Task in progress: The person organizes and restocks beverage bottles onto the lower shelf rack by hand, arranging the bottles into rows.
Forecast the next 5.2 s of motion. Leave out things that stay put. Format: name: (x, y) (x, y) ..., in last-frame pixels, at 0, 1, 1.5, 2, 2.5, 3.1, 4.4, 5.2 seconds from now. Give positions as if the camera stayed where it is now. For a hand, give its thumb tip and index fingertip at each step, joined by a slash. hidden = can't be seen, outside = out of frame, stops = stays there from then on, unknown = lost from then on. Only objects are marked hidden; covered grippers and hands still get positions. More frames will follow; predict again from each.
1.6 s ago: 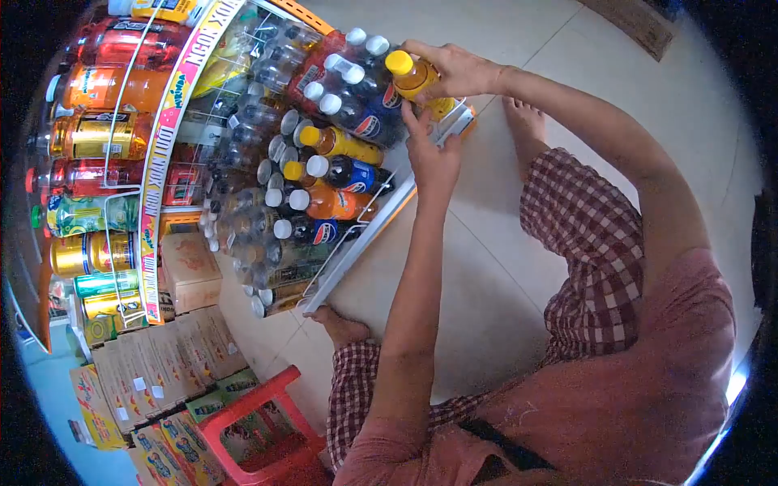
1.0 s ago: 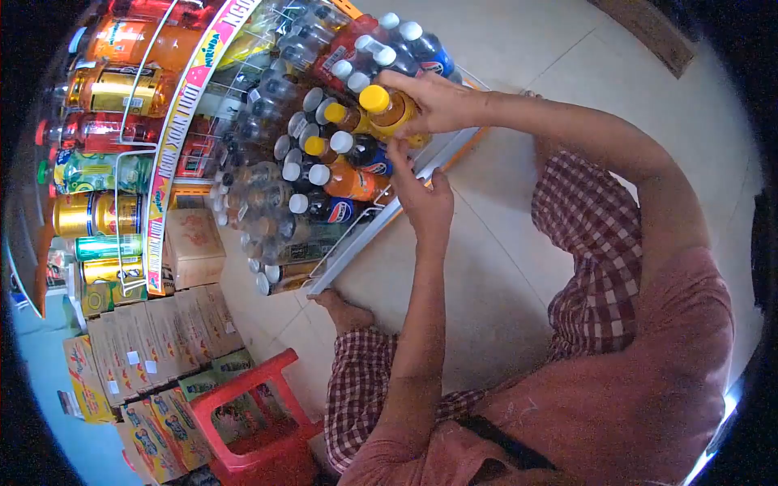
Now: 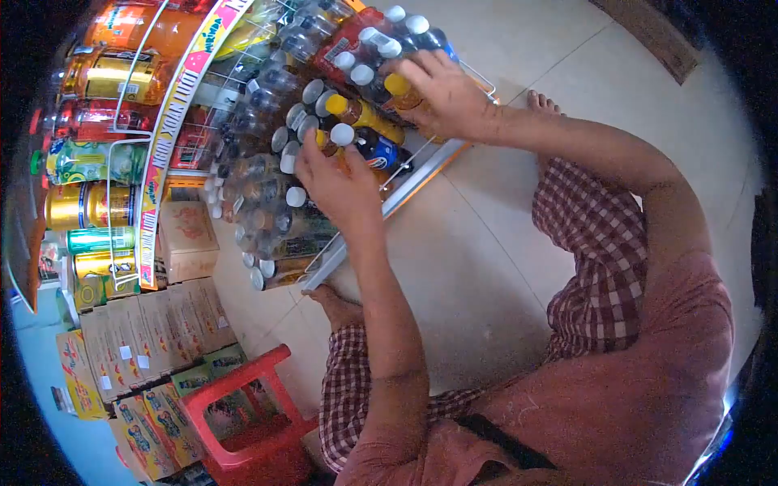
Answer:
yellow-capped tea bottle: (411, 102) (455, 125) (455, 125) (429, 94) (423, 87) stops
white-capped Pepsi bottle: (374, 148) (461, 66) (460, 65) (461, 64) (445, 69) stops
orange soda bottle: (374, 180) (374, 180) (374, 180) (374, 180) (350, 192) (369, 165) (394, 150) (394, 150)
white-capped Pepsi bottle: (304, 200) (304, 200) (304, 200) (304, 200) (304, 200) (304, 200) (327, 202) (374, 153)
left hand: (347, 150)/(315, 133) (454, 52)/(438, 32) (411, 125)/(391, 110) (445, 113)/(429, 126) (339, 150)/(327, 125) (356, 143)/(345, 141) (305, 179)/(295, 174) (329, 140)/(314, 122)
right hand: (406, 106)/(394, 72) (464, 84)/(450, 47) (473, 90)/(463, 53) (469, 95)/(469, 63) (402, 158)/(393, 146) (365, 147)/(340, 121) (338, 202)/(314, 173) (370, 150)/(336, 122)

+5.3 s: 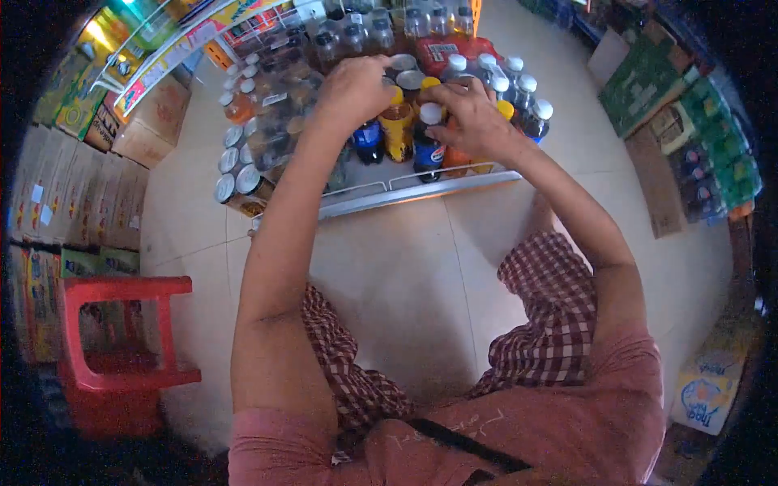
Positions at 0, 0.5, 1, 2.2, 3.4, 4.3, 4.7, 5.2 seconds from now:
yellow-capped tea bottle: (429, 87) (429, 87) (429, 87) (429, 87) (364, 119) hidden hidden (354, 106)
yellow-capped tea bottle: (397, 126) (377, 145) hidden (355, 164) (364, 167) stops
orange soda bottle: (458, 156) (458, 156) (458, 156) (458, 156) (458, 156) (458, 156) (458, 156) (464, 140)
white-capped Pepsi bottle: (428, 146) (428, 146) (428, 146) (428, 146) (428, 146) (427, 121) (406, 117) hidden
white-capped Pepsi bottle: (368, 139) (351, 153) (386, 159) (398, 155) stops
left hand: (392, 90)/(386, 70) (350, 105)/(349, 97) (400, 128)/(385, 106) (333, 129)/(335, 115) (338, 99)/(334, 84) (377, 117)/(390, 104) (373, 106)/(376, 82) (415, 109)/(426, 100)
right hand: (435, 129)/(427, 92) (370, 117)/(371, 95) (407, 111)/(407, 91) (352, 141)/(349, 116) (349, 105)/(349, 89) (423, 89)/(417, 78) (394, 94)/(387, 80) (467, 119)/(458, 105)

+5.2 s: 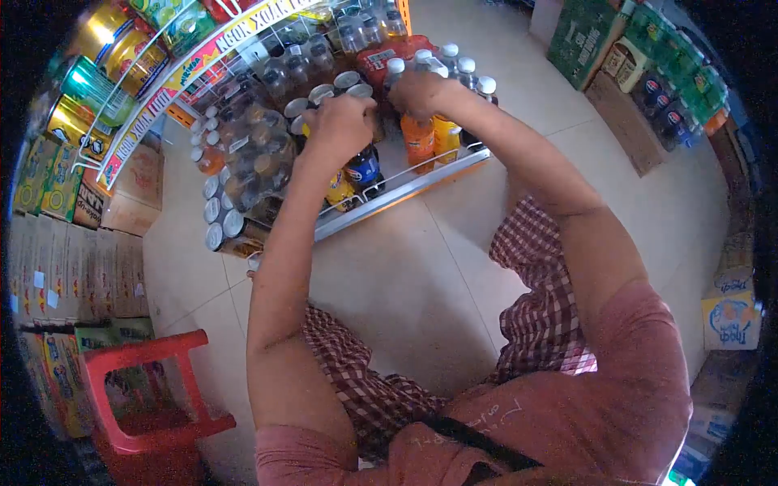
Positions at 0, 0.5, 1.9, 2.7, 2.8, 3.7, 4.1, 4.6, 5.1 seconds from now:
yellow-capped tea bottle: (446, 136) (446, 136) (443, 130) (411, 148) (408, 143) (399, 153) (390, 151) stops
white-capped Pepsi bottle: (483, 97) (483, 97) (483, 97) (483, 97) (483, 97) (475, 99) (422, 132) (420, 140) (420, 140)
orange soda bottle: (418, 136) (384, 128) (402, 139) hidden hidden hidden hidden hidden hidden
left hand: (364, 121)/(373, 109) (360, 123)/(359, 116) (415, 114)/(398, 101) (389, 131)/(369, 119) (387, 130)/(369, 116) (395, 125)/(396, 110) (428, 130)/(412, 93) (400, 131)/(390, 110) (332, 142)/(323, 129)
right hand: (415, 115)/(405, 105) (374, 103)/(368, 93) (411, 106)/(409, 86) (389, 128)/(384, 110) (391, 123)/(386, 107) (467, 59)/(485, 52) (422, 96)/(416, 83) (413, 115)/(399, 96) (396, 107)/(378, 85)

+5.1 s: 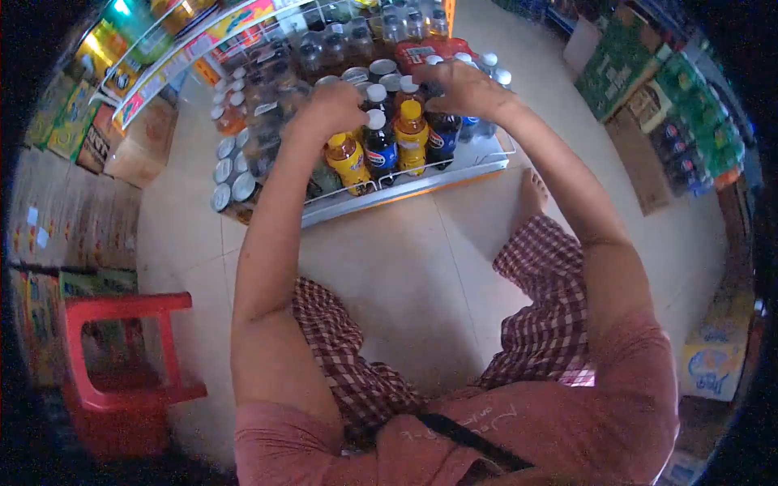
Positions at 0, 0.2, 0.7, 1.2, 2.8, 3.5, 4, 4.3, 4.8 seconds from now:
yellow-capped tea bottle: (411, 137) (411, 137) (411, 137) (411, 137) (411, 137) (411, 137) (437, 132) (485, 124) (499, 136)
left hand: (363, 123)/(355, 108) (349, 142)/(341, 131) (332, 147)/(342, 133) (356, 107)/(358, 95) unknown
right hand: (432, 101)/(418, 77) (415, 119)/(400, 101) (391, 128)/(368, 106) (454, 119)/(436, 91) unknown

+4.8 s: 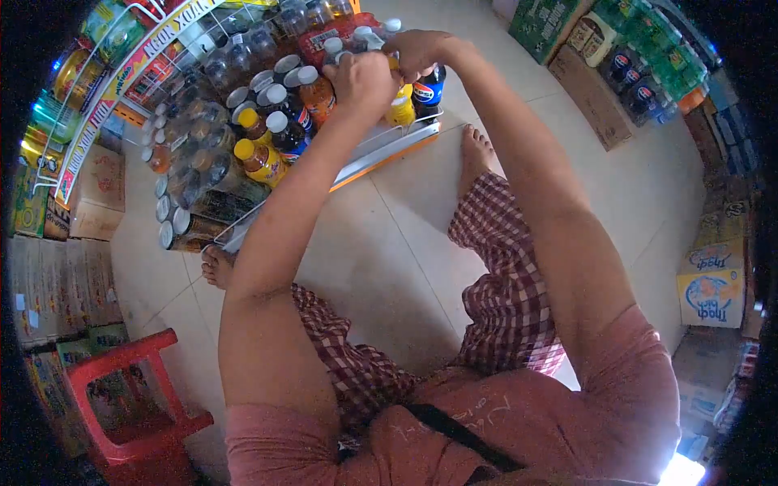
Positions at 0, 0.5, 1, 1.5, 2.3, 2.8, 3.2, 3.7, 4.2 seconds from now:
white-capped Pepsi bottle: (288, 106) (288, 106) (288, 106) (288, 106) (288, 106) (300, 142) (300, 135) (299, 128) (337, 126)
white-capped Pepsi bottle: (288, 137) (288, 137) (288, 137) (288, 137) (295, 153) (340, 115) (365, 114) stops
left hand: (394, 79)/(379, 71) (407, 72)/(392, 62) (402, 69)/(397, 65) (390, 76)/(389, 75) (283, 124)/(270, 121) (321, 80)/(306, 81) (351, 87)/(336, 83) (285, 102)/(281, 88) (320, 100)/(312, 90)
right hand: (408, 84)/(385, 66) (410, 75)/(392, 57) (405, 77)/(392, 51) (399, 76)/(393, 64) (303, 136)/(293, 121) (336, 91)/(323, 69) (366, 94)/(355, 80) (308, 113)/(299, 97) (334, 106)/(330, 93)

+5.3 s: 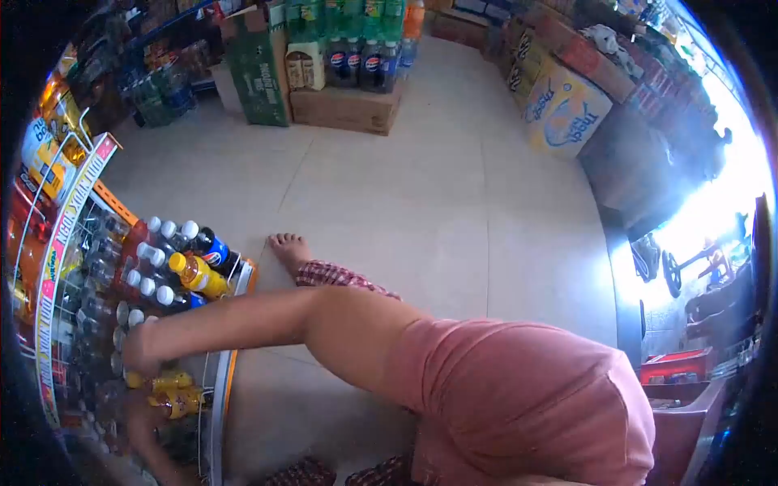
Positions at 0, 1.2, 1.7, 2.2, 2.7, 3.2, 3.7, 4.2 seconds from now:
yellow-capped tea bottle: (164, 380) hidden hidden (183, 361) (183, 361) (183, 361) (170, 363) (166, 376)
left hand: (160, 411)/(144, 391) (147, 347)/(144, 347) (149, 360)/(141, 357) (155, 391)/(143, 390) (156, 400)/(141, 392) (156, 408)/(146, 400) (157, 396)/(151, 392) (144, 390)/(138, 394)
right hand: (153, 374)/(145, 365) (278, 247)/(276, 238) (209, 302)/(205, 291) (160, 384)/(144, 371) (165, 384)/(154, 380) (163, 371)/(150, 362) (142, 363)/(132, 357) (139, 385)/(127, 369)

